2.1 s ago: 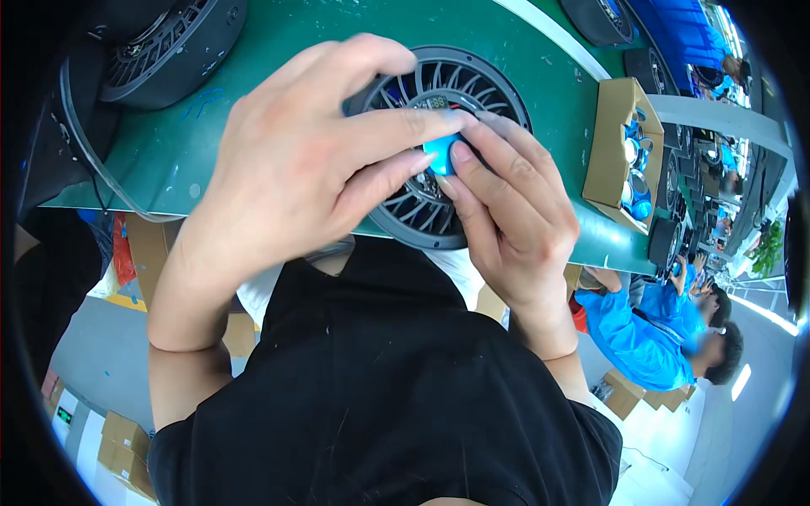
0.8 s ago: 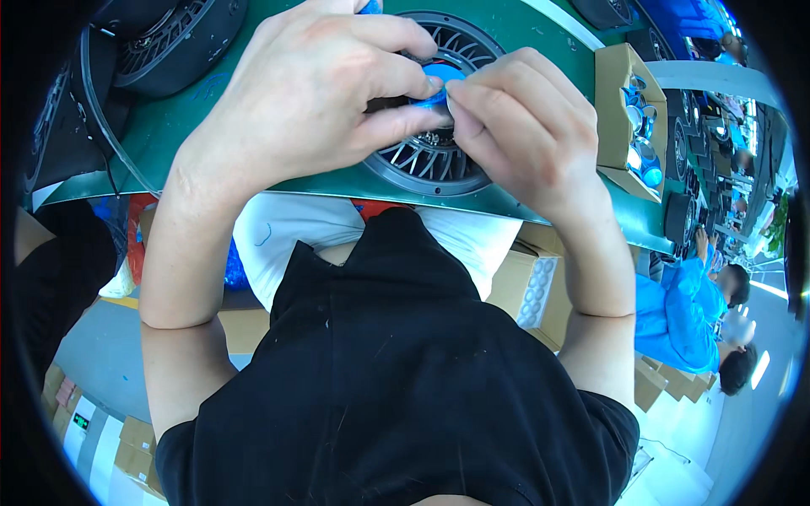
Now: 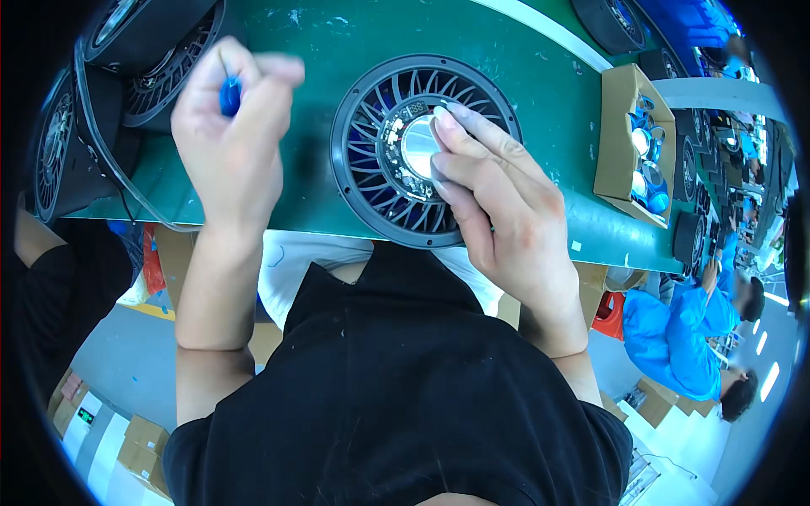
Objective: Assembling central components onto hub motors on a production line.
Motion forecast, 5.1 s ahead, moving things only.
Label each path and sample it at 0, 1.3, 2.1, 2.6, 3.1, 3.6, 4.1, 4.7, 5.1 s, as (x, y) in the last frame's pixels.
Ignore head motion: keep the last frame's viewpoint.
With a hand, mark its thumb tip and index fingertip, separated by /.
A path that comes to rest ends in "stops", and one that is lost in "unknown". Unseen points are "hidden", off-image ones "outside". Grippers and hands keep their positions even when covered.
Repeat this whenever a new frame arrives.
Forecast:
black round spoked hub motor: (425, 151) (417, 138) outside stops
black round spoked hub motor: hidden outside outside outside (480, 191) (448, 180) (430, 168) (463, 193) (477, 189)
round silver metal cap: (427, 145) (437, 134) outside stops
round silver metal cap: hidden hidden (676, 192) (640, 194) (542, 168) (468, 177) (473, 177) (474, 176) (469, 181)
crumpled wad of blue film: (230, 96) hidden hidden (313, 93) (310, 208) (335, 179) (337, 173) hidden hidden
left hand: (269, 65)/(262, 89) (333, 147)/(340, 134) outside (339, 31)/(357, 71) (374, 184)/(344, 180) (395, 158)/(362, 152) (399, 158)/(370, 144) (458, 152)/(478, 91) (452, 161)/(467, 144)
right hand: (445, 189)/(432, 153) (635, 138)/(637, 126) (689, 210)/(680, 181) (644, 228)/(641, 182) (519, 207)/(551, 171) (466, 218)/(467, 179) (462, 217)/(463, 184) (472, 211)/(468, 181) (496, 214)/(486, 184)

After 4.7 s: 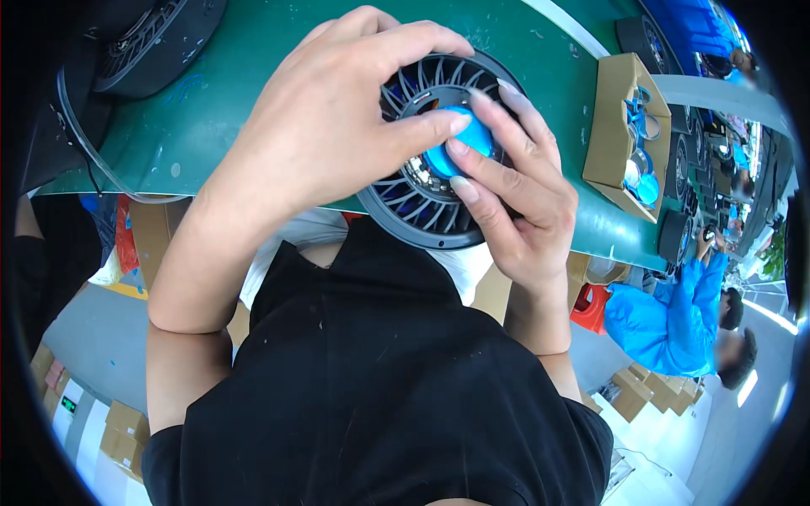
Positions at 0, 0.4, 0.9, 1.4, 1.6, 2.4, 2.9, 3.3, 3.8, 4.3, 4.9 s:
black round spoked hub motor: (443, 149) (460, 148) (454, 153) (452, 150) (469, 153) (454, 138) (459, 147) (467, 83) outside outside hidden
black round spoked hub motor: hidden hidden hidden hidden hidden hidden hidden hidden hidden outside (404, 124)
round silver metal cap: (457, 142) (451, 149) (452, 147) (452, 145) (461, 144) (449, 140) (458, 141) (471, 77) outside outside hidden
round silver metal cap: hidden hidden hidden hidden hidden hidden hidden hidden hidden (642, 164) (455, 79)
crumpled wad of blue film: hidden hidden hidden hidden hidden (287, 129) (316, 180) (324, 153) (324, 22) outside (290, 48)
left hand: (441, 118)/(468, 53) (434, 128)/(452, 110) (442, 127)/(458, 101) (432, 128)/(451, 105) (428, 136)/(447, 109) (314, 116)/(311, 110) (382, 163)/(346, 151) (375, 87)/(359, 79) outside outside (363, 50)/(334, 79)
right hand: (453, 185)/(450, 150) (479, 190)/(470, 155) (500, 197)/(483, 165) (481, 149)/(477, 123) (477, 128)/(476, 106) (454, 186)/(447, 140) (446, 172)/(446, 126) (622, 150)/(635, 134) (636, 144)/(640, 138) (655, 175)/(660, 162) (490, 94)/(489, 67)

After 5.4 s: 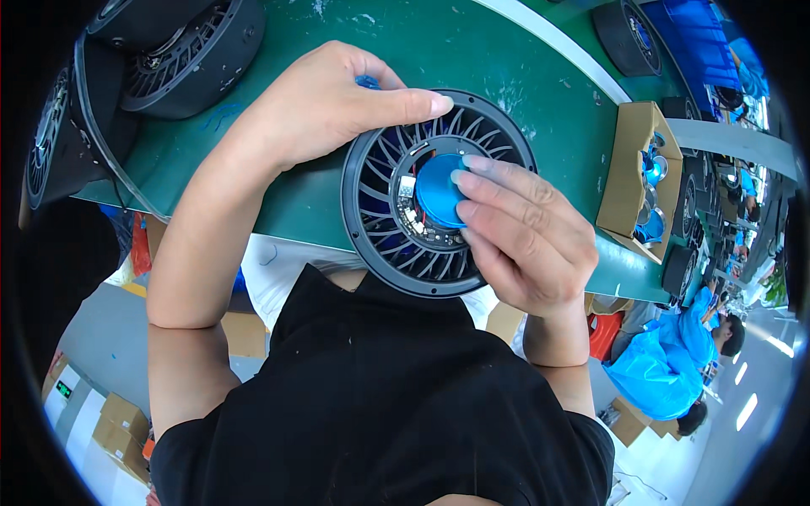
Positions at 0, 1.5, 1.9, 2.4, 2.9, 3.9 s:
black round spoked hub motor: (439, 192) (421, 235) (403, 221) (411, 235) (467, 246) (414, 237)
round silver metal cap: (448, 190) (460, 178) (470, 180) (464, 186) (450, 183) (442, 189)
crumpled wad of blue film: (367, 83) hidden hidden hidden hidden (316, 213)
left hand: (435, 110)/(403, 116) (456, 168)/(459, 145) (461, 172)/(460, 153) (471, 195)/(463, 173) (443, 203)/(440, 184) (376, 193)/(348, 164)
right hand: (473, 220)/(471, 202) (475, 243)/(467, 214) (494, 244)/(471, 213) (479, 193)/(485, 177) (462, 239)/(471, 210) (446, 247)/(431, 194)

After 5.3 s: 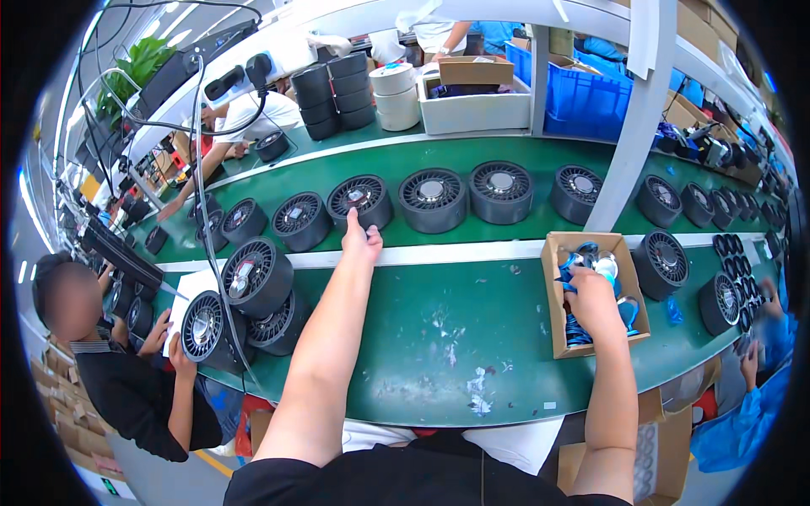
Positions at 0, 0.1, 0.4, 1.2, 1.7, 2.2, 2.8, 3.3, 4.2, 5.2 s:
black round spoked hub motor: (359, 202) (359, 205) (368, 269) (398, 351) (402, 357) (405, 357) (403, 358) (404, 355) (397, 355) (397, 354)
round silver metal cap: hidden hidden hidden (444, 315) (397, 350) (404, 354) (404, 353) (403, 349) (394, 353) (396, 352)
crumpled wad of blue film: hidden hidden (355, 318) (324, 362) (345, 358) (349, 350) (354, 349) (356, 344) hidden hidden
left hand: (347, 201)/(366, 215) (354, 206)/(368, 222) (355, 282)/(373, 312) (344, 342)/(351, 334) (365, 340)/(371, 331) (368, 334)/(376, 329) (369, 337)/(377, 325) (369, 334)/(377, 321) (376, 365)/(388, 347) (359, 367)/(387, 360)
right hand: (568, 295)/(571, 288) (575, 289)/(576, 279) (587, 281)/(585, 267) (460, 323)/(454, 307) (417, 360)/(400, 350) (418, 375)/(405, 361) (418, 369)/(398, 356) (423, 367)/(395, 353) (432, 363)/(415, 342) (426, 369)/(415, 351)

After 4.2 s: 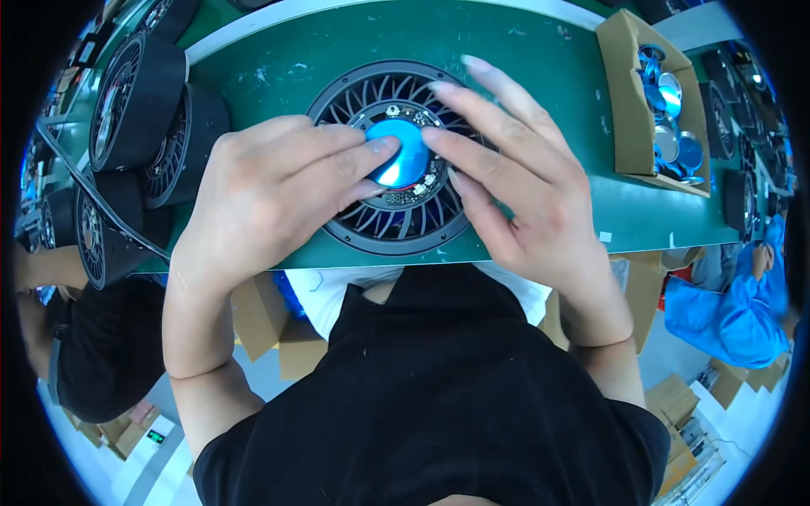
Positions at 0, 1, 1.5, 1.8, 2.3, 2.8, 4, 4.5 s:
crumpled wad of blue film: hidden hidden hidden hidden hidden hidden (322, 133) (375, 64)
left hand: (359, 182)/(383, 144) (327, 192)/(380, 168) (333, 186)/(385, 161) (320, 195)/(367, 165) (341, 165)/(375, 137) (336, 190)/(370, 170) (374, 160)/(367, 140) (428, 82)/(416, 95)
right hand: (470, 169)/(444, 129) (457, 181)/(432, 145) (452, 175)/(429, 145) (453, 175)/(432, 149) (451, 176)/(429, 152) (451, 173)/(428, 150) (445, 186)/(405, 170) (471, 190)/(418, 174)

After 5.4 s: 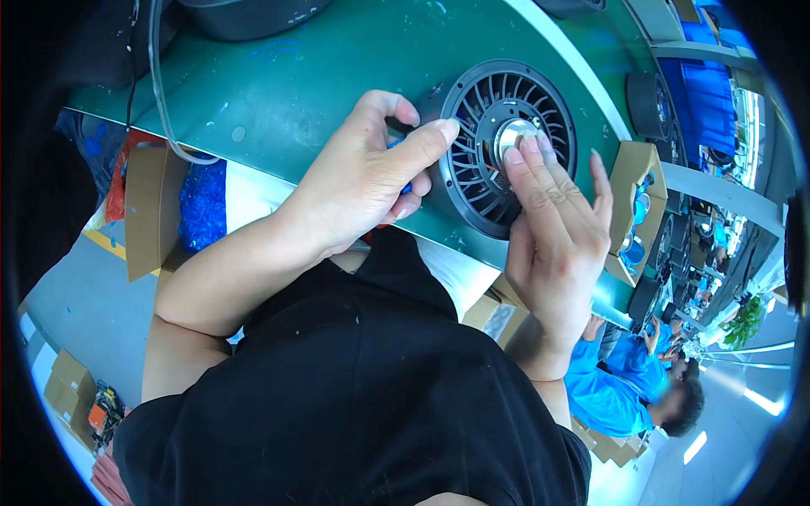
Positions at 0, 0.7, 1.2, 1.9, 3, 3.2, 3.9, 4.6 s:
black round spoked hub motor: (500, 148) (491, 26) outside hidden hidden hidden hidden hidden
black round spoked hub motor: hidden outside (604, 108) (495, 161) (495, 161) (495, 161) (481, 164) (483, 163)
round silver metal cap: (518, 145) (495, 17) outside hidden hidden hidden hidden hidden
round metal cap with blue film: hidden hidden hidden (631, 179) (592, 191) (571, 193) (494, 166) (495, 167)
crumpled wad of blue film: (401, 171) (413, 98) (485, 2) (319, 63) hidden hidden hidden hidden
left hand: (454, 121)/(423, 123) (467, 30)/(430, 29) outside (334, 11)/outside (240, 194)/(317, 144) (467, 153)/(469, 41) (432, 267)/(453, 156) (433, 286)/(446, 150)
right hand: (531, 205)/(507, 155) (578, 5)/(571, 12) (591, 120)/(568, 122) (636, 178)/(638, 170) (583, 216)/(602, 187) (561, 218)/(583, 188) (488, 206)/(493, 173) (490, 213)/(492, 170)

